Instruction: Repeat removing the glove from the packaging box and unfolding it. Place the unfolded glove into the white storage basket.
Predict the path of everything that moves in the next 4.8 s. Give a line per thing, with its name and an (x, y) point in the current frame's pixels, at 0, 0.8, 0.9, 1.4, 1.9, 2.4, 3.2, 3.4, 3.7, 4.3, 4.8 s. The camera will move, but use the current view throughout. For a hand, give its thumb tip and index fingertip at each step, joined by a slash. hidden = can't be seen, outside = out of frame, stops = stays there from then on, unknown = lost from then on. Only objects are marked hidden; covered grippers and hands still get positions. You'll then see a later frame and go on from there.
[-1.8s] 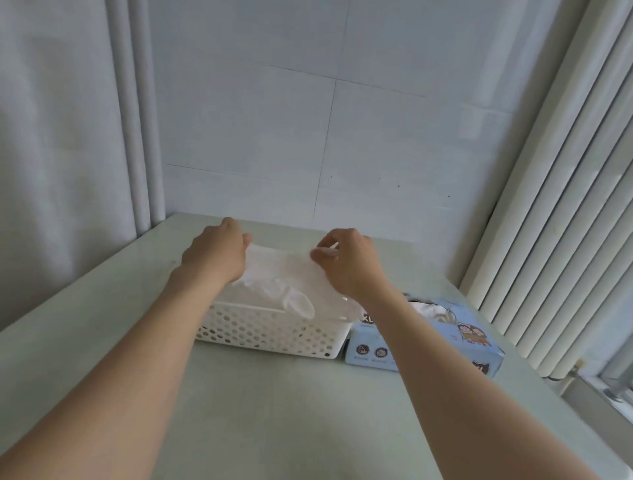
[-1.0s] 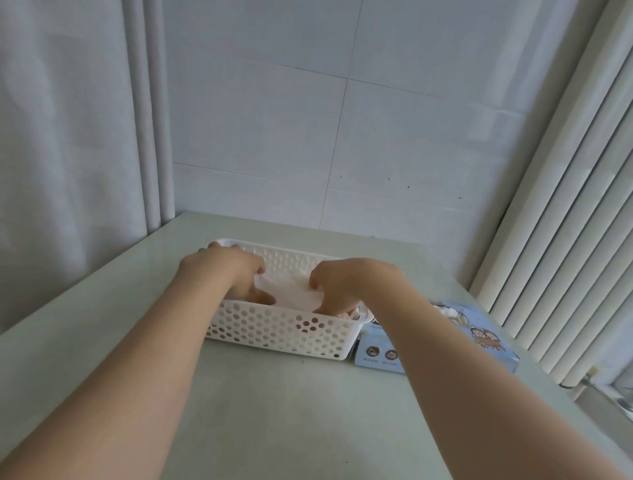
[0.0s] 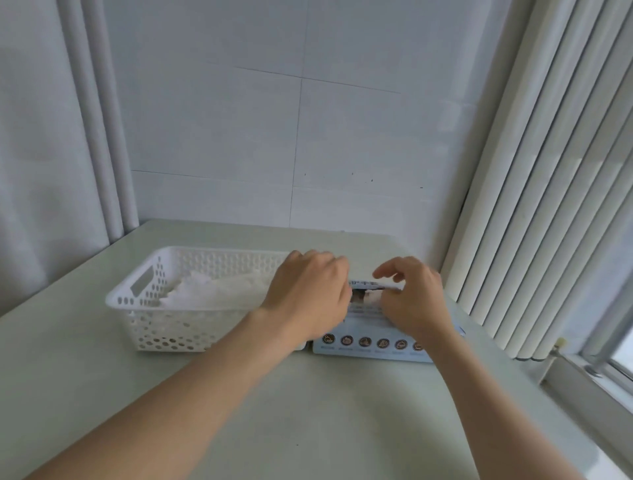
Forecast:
white disposable glove: (373, 296) (385, 291) (386, 293) (380, 293) (395, 274) (410, 278) (337, 296) (340, 294) (336, 291) (270, 260) (215, 283)
left hand: (344, 271)/(337, 281) (368, 314)/(351, 294) (369, 314)/(360, 282) (368, 317)/(349, 298) (367, 317)/(365, 293) (380, 277)/(367, 274) (349, 237)/(352, 250) (333, 230)/(329, 252) (315, 209)/(298, 238) (249, 211)/(238, 233) (165, 253)/(180, 248)
right hand: (390, 297)/(373, 278) (405, 292)/(390, 281) (401, 281)/(391, 275) (380, 280)/(377, 283) (403, 253)/(391, 256) (430, 240)/(416, 242) (356, 272)/(346, 265) (368, 273)/(366, 289) (362, 281)/(361, 294) (314, 223)/(314, 226) (245, 254)/(253, 238)

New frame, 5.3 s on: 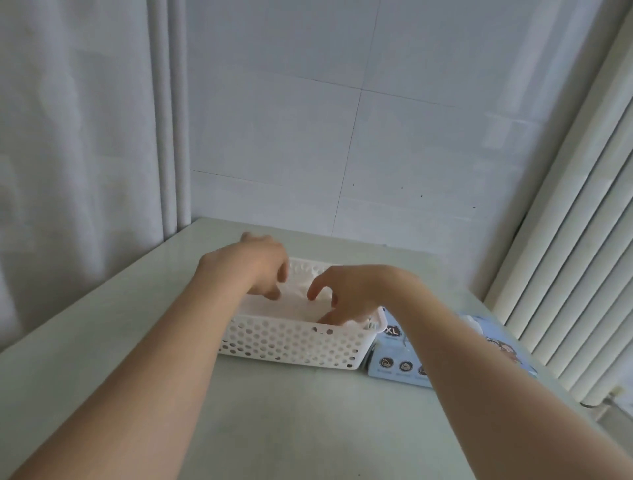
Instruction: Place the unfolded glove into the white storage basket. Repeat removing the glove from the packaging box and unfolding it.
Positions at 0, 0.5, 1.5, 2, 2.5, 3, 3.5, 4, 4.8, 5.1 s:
white disposable glove: (295, 302) (314, 304) (316, 309) stops
white disposable glove: (458, 325) (458, 325) (419, 323) (444, 305) (453, 301) (441, 316) (424, 320) (399, 320) (389, 316) (371, 301)
left hand: (275, 296)/(281, 277) (272, 307)/(287, 296) (439, 349)/(402, 335) (436, 353)/(398, 336) (441, 335)/(413, 337) (431, 260)/(440, 277) (414, 265)/(421, 275) (396, 251)/(404, 255) (371, 218)/(381, 232) (339, 221)/(335, 237)
right hand: (319, 324)/(306, 294) (315, 320)/(311, 291) (433, 315)/(432, 317) (484, 281)/(471, 288) (516, 265)/(498, 269) (459, 283)/(455, 297) (482, 278)/(443, 298) (440, 303)/(416, 297) (421, 295)/(412, 315) (414, 267)/(408, 285)

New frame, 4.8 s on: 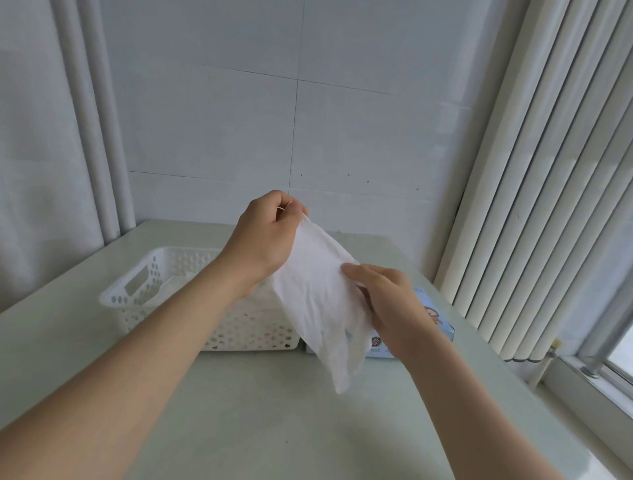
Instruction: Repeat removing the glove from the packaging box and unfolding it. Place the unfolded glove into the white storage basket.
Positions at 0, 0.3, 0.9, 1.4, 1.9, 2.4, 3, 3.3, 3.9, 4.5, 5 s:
white disposable glove: (321, 294) (288, 279) (191, 276) (204, 283) (218, 284) (202, 292) stops
white disposable glove: hidden hidden (331, 291) (331, 291) (331, 291) (331, 291) (369, 298) (379, 293) (379, 271) (356, 291) (332, 303)
left hand: (291, 202)/(303, 214) (263, 207)/(264, 223) (167, 250)/(173, 240) (225, 297)/(228, 276) (221, 302)/(224, 279) (335, 281)/(319, 289) (351, 321)/(332, 299) (352, 321)/(332, 301) (348, 296)/(316, 309) (337, 235)/(313, 261) (325, 229)/(294, 253)
right hand: (346, 271)/(340, 290) (340, 246)/(337, 263) (241, 246)/(259, 240) (233, 307)/(241, 271) (242, 308)/(251, 279) (345, 281)/(344, 273) (370, 281)/(370, 286) (385, 259)/(378, 268) (413, 235)/(397, 238) (363, 264)/(365, 276) (348, 291)/(329, 272)

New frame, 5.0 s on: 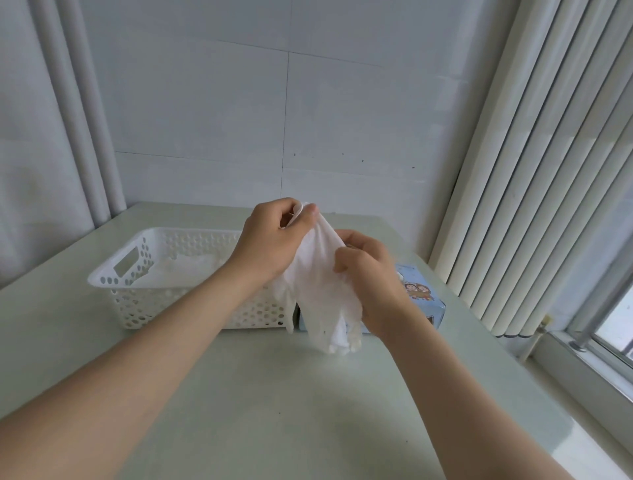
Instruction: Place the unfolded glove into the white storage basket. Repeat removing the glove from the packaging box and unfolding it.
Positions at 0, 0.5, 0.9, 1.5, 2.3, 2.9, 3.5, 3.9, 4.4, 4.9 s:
white disposable glove: (318, 277) (298, 257) (244, 244) (192, 268) stops
white disposable glove: hidden hidden (370, 273) (370, 273) (370, 273) (347, 281) (347, 277) (333, 269) (340, 275) (348, 266)
left hand: (315, 206)/(284, 231) (287, 188)/(261, 216) (233, 192)/(221, 209) (185, 238)/(160, 214) (248, 232)/(256, 236) (341, 298)/(322, 289) (338, 297)/(332, 284) (336, 298)/(328, 289) (336, 297)/(328, 292) (336, 297)/(322, 293)
right hand: (339, 268)/(320, 250) (355, 245)/(342, 242) (306, 215)/(299, 216) (253, 236)/(252, 220) (321, 240)/(303, 230) (372, 283)/(362, 275) (363, 251)/(365, 259) (339, 246)/(342, 257) (362, 263)/(352, 251) (382, 250)/(366, 244)

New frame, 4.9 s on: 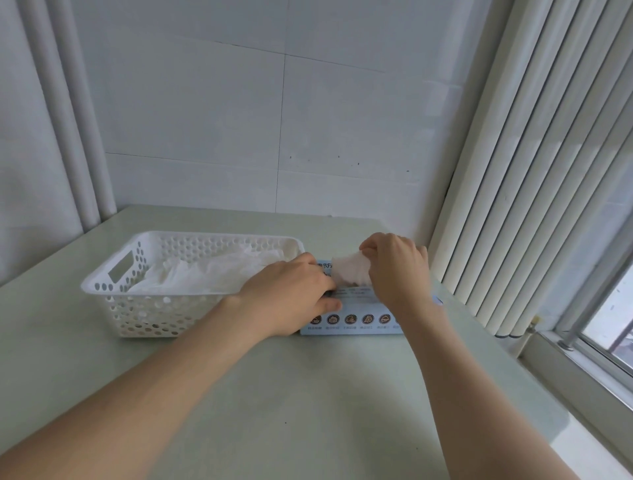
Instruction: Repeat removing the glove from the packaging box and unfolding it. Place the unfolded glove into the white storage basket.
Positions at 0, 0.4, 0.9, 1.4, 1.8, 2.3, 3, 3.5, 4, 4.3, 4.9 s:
white disposable glove: (351, 269) (342, 263) (340, 238) (339, 242) (319, 256) (314, 250) (284, 260) (270, 252) (225, 266) (213, 274) (222, 272)
left hand: (339, 300)/(324, 297) (339, 296)/(324, 298) (324, 272)/(338, 272) (324, 212)/(329, 221) (302, 198)/(299, 215) (295, 202)/(300, 217) (276, 189)/(269, 210) (230, 197)/(244, 204) (172, 228)/(180, 228) (182, 241)/(193, 234) (201, 299)/(213, 271)
right hand: (383, 253)/(366, 247) (358, 232)/(355, 237) (377, 219)/(365, 211) (340, 231)/(348, 218) (316, 214)/(303, 224) (336, 234)/(327, 250) (312, 236)/(311, 256) (316, 223)/(308, 228) (253, 228)/(258, 220) (221, 245)/(230, 233) (233, 288)/(244, 259)

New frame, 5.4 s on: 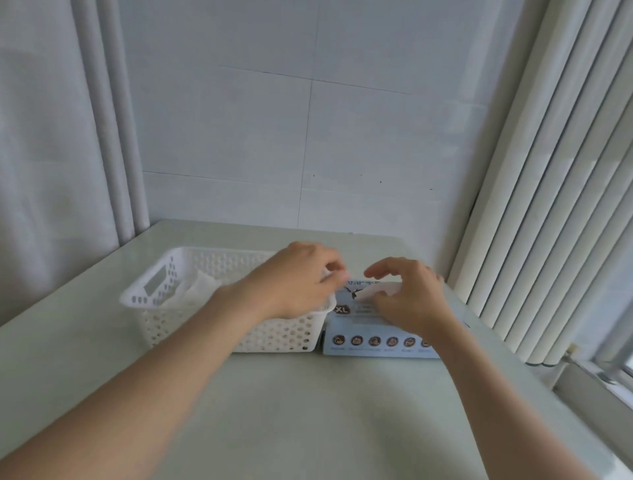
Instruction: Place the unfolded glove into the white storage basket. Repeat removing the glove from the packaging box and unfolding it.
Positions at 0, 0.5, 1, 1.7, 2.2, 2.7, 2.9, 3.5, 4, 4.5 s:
white disposable glove: (374, 291) (385, 293) (415, 265) (394, 288) (353, 299) (347, 301) (337, 288) (299, 269) (249, 281) (250, 289)
left hand: (348, 272)/(342, 272) (367, 318)/(352, 306) (364, 318)/(352, 308) (362, 246)/(364, 260) (349, 244)/(351, 248) (308, 225)/(318, 248) (294, 206)/(299, 228) (266, 193)/(259, 209) (198, 247)/(194, 236) (254, 301)/(262, 275)
right hand: (382, 294)/(365, 275) (389, 271)/(380, 277) (425, 236)/(411, 241) (379, 255)/(370, 272) (350, 275)/(346, 258) (355, 259)/(347, 270) (358, 261)/(358, 283) (342, 251)/(346, 242) (278, 257)/(284, 235) (267, 314)/(268, 287)

